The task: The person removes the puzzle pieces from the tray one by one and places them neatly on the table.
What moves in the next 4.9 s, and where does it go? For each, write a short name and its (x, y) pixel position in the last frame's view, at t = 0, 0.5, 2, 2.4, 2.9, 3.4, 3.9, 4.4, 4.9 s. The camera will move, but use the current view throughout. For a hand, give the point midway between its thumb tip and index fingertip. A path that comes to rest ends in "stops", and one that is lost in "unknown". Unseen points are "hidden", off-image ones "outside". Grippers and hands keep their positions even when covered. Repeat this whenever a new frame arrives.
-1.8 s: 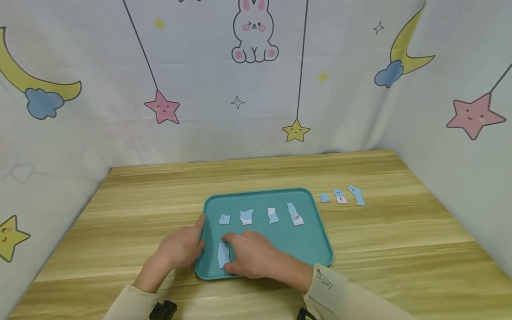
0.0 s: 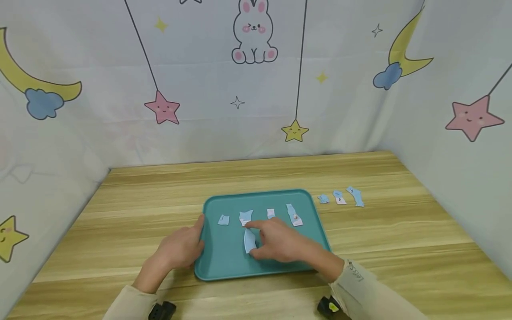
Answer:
plain light blue tapered puzzle piece: (250, 241) (261, 235) (282, 227) (291, 225) (297, 222) (307, 217) (318, 214) (327, 211) (341, 208)
right hand: (244, 237) (256, 232) (276, 224) (284, 222) (291, 219) (300, 214) (311, 211) (321, 209) (334, 206)

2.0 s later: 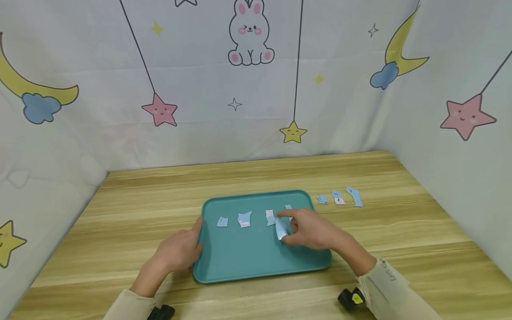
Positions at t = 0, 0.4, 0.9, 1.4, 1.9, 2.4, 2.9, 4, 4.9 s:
plain light blue tapered puzzle piece: (281, 228) (289, 227) (296, 223) (306, 217) (316, 214) (326, 211) (340, 209) (368, 197) (371, 195)
right hand: (275, 226) (283, 223) (290, 220) (299, 215) (309, 212) (319, 209) (333, 206) (360, 195) (362, 194)

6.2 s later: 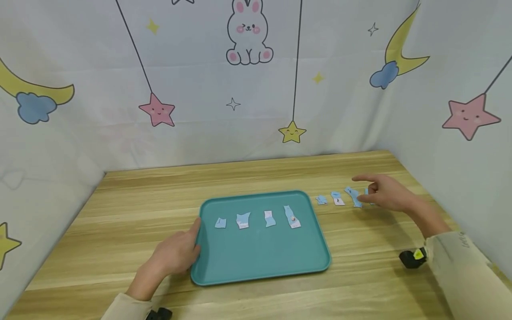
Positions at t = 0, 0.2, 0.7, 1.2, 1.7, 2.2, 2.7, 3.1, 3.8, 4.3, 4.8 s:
right hand: (348, 189) (343, 191) (329, 195) (316, 201) (309, 203) (297, 212) (290, 214) (288, 215) (288, 215) (290, 213) (294, 215)

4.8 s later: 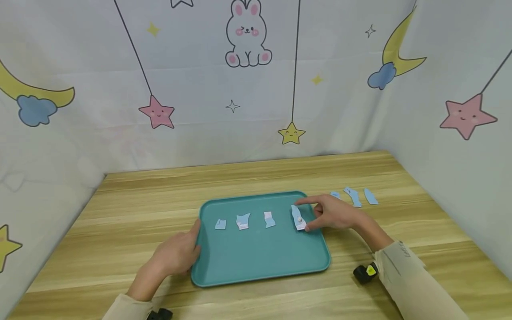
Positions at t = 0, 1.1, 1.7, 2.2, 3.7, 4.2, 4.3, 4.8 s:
long blue puzzle piece with pink patterned end: (298, 219) (328, 219) (331, 223) hidden (329, 228) stops
right hand: (294, 216) (322, 217) (326, 221) unknown

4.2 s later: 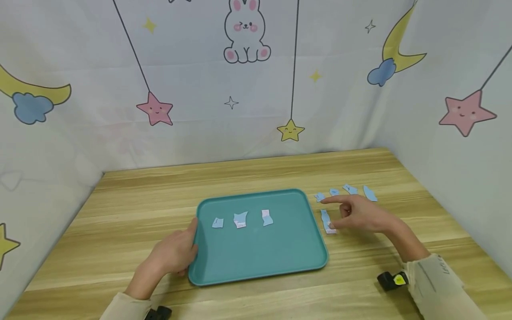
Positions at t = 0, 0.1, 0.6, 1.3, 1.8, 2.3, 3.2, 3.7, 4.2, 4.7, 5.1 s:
short blue puzzle piece with pale pink top: (267, 218) (267, 218) (267, 218) (267, 218) (267, 218) (267, 218) (266, 219) (268, 219) (272, 222) (276, 219) (284, 216)
right hand: (320, 214) (318, 213) (300, 211) (275, 215) (266, 217) (264, 217) (263, 218) (265, 218) (270, 220) (273, 217) (281, 214)

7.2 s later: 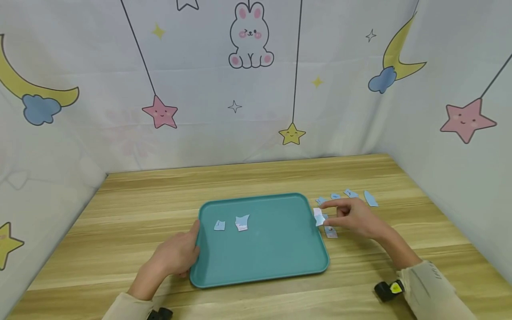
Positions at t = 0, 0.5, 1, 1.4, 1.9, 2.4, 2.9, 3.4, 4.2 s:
short blue puzzle piece with pale pink top: (319, 217) (333, 218) (345, 219) (346, 221) (345, 222) (347, 223) (347, 223) (347, 223) hidden
right hand: (317, 215) (331, 215) (342, 216) (344, 218) (342, 218) (343, 214) (338, 211) (328, 210) (308, 210)

